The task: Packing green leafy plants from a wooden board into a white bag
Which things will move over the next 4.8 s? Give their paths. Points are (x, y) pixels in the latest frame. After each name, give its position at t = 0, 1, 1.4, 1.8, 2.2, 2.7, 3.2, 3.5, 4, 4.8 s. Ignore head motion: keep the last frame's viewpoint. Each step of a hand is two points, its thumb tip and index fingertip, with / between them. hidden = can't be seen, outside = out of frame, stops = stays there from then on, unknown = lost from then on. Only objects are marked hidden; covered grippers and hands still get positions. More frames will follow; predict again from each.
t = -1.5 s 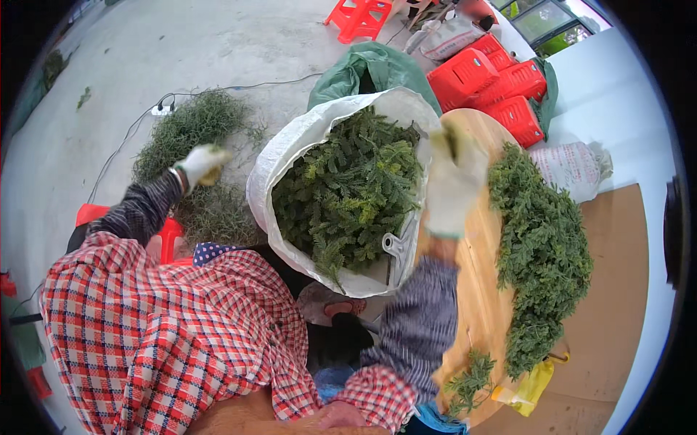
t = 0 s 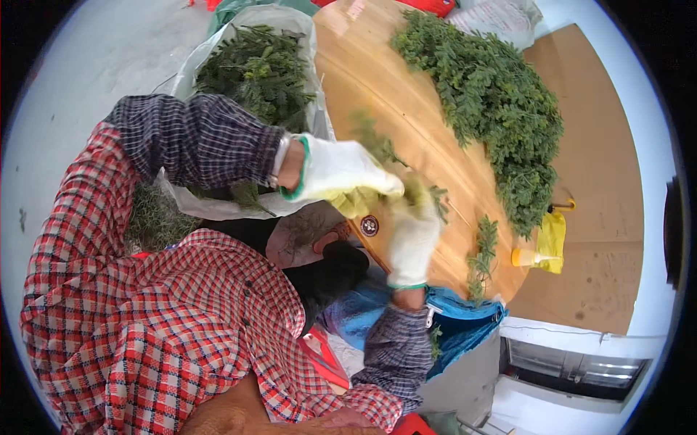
green leafy sprig: (397, 165) (381, 169) (386, 168) (385, 167) (383, 161) (381, 176) (360, 234) (268, 295) (388, 189) (397, 176)
left hand: (387, 184)/(390, 189) (374, 158)/(368, 164) (369, 192)/(365, 174) (365, 163)/(364, 158) (365, 155)/(363, 154) (378, 161)/(372, 170) (364, 221)/(352, 223) (314, 312)/(311, 312) (435, 156)/(420, 177) (400, 125)/(405, 146)
right hand: (395, 194)/(404, 178) (389, 211)/(409, 202) (397, 201)/(404, 195) (430, 194)/(434, 188) (362, 207)/(381, 189) (408, 189)/(431, 163) (386, 237)/(396, 233) (335, 347)/(352, 345) (444, 334)/(468, 337) (364, 212)/(378, 205)

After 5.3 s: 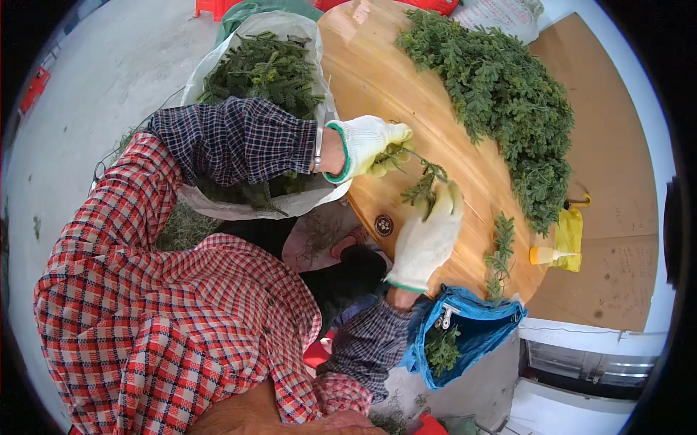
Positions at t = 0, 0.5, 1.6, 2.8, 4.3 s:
green leafy sprig: (420, 174) (402, 210) hidden hidden hidden
green leafy sprig: (500, 254) (500, 254) (500, 254) (501, 254) (419, 203)
left hand: (406, 129)/(407, 147) (376, 198)/(378, 197) (178, 234)/(173, 232) (161, 208)/(154, 200) (406, 179)/(395, 183)
right hand: (421, 200)/(440, 180) (397, 213)/(409, 193) (265, 85)/(283, 56) (503, 283)/(505, 289) (457, 192)/(466, 170)

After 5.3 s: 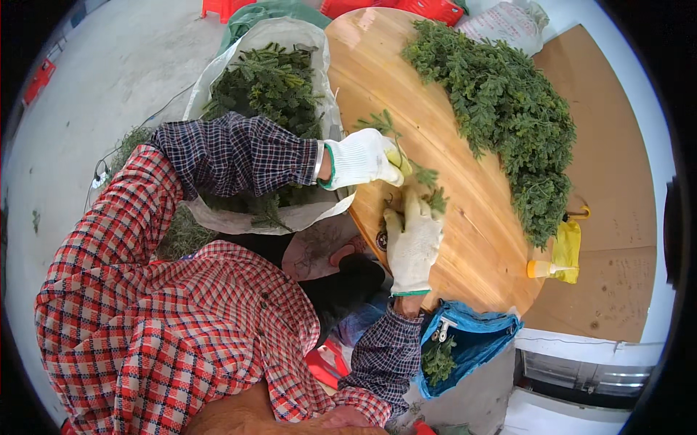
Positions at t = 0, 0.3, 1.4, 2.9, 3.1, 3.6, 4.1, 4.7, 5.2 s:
green leafy sprig: (412, 170) (409, 166) (397, 232) (179, 95) (205, 64) (214, 65) (261, 75) (336, 147) (311, 286)
left hand: (396, 182)/(400, 175) (396, 177)/(400, 173) (388, 210)/(377, 207) outside/(278, 9) outside outside outside (402, 92)/(406, 98) (278, 267)/(277, 238)
right hand: (395, 212)/(411, 191) (391, 212)/(406, 195) (416, 205)/(423, 162) (386, 215)/(374, 209) (294, 138)/(301, 133) (361, 128)/(355, 134) (470, 343)/(477, 349) (311, 146)/(362, 111) (297, 295)/(304, 285)

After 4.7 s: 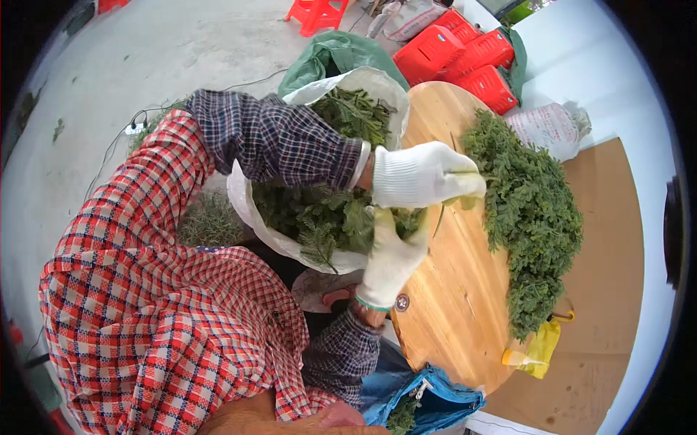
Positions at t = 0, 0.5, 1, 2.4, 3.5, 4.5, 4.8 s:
green leafy sprig: (405, 217) (334, 320) (415, 421) hidden hidden hidden hidden
green leafy sprig: hidden hidden hidden (500, 199) (476, 285) hidden hidden
bunch of green leafy sprigs: hidden hidden hidden hidden (515, 213) (473, 240) (476, 285)
left hand: (470, 193)/(469, 197) (320, 298)/(323, 272) (237, 34)/(230, 41) (151, 212)/(151, 222) (254, 91)/(258, 87) (350, 115)/(358, 110) (384, 149)/(396, 136)
right hand: (379, 205)/(427, 190) (321, 325)/(328, 319) (446, 423)/(438, 416) (484, 208)/(507, 210) (506, 250)/(529, 242) (482, 299)/(490, 297) (485, 341)/(496, 336)

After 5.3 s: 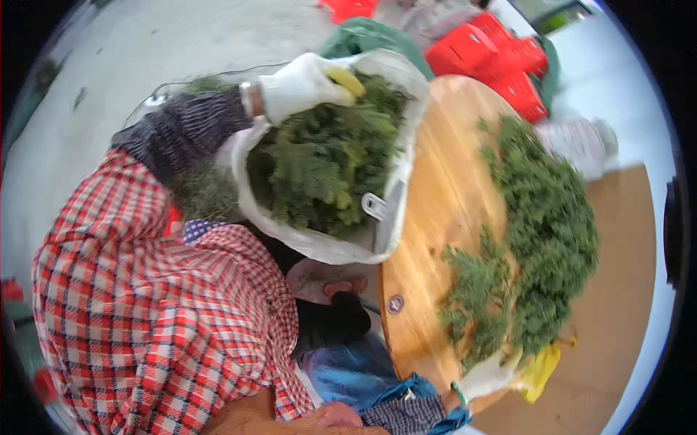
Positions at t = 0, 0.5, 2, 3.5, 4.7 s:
bunch of green leafy sprigs: (479, 296) (475, 295) (473, 300) (480, 317) (480, 317)
left hand: (342, 107)/(355, 98) (339, 134)/(354, 126) (472, 122)/(468, 119) (333, 58)/(331, 62) (474, 205)/(483, 199)
right hand: (506, 350)/(519, 347) (495, 348)/(506, 346) (510, 339)/(528, 332) (337, 143)/(340, 131) (452, 247)/(463, 241)

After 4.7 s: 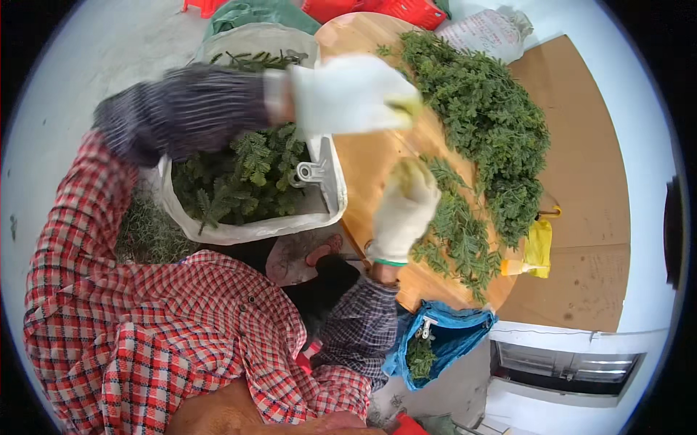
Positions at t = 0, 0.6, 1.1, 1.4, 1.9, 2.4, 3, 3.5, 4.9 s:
bunch of green leafy sprigs: (455, 231) (456, 217) (450, 223) (476, 247) (488, 255) (479, 256) stops
small green leafy sprig: hidden hidden (401, 163) (404, 173) (400, 159) (410, 171) (409, 162) (412, 154) (414, 159)
left hand: (397, 123)/(404, 114) (428, 129)/(432, 127) (352, 139)/(373, 125) (387, 191)/(404, 181) (386, 145)/(388, 144) (403, 157)/(406, 148) (392, 145)/(398, 138) (411, 122)/(408, 121) (403, 145)/(405, 142)
right hand: (395, 172)/(403, 163) (462, 245)/(459, 243) (489, 254)/(494, 253) (423, 228)/(441, 215) (455, 221)/(474, 216) (417, 178)/(419, 171) (422, 172)/(419, 167) (441, 174)/(451, 172) (420, 172)/(435, 164)

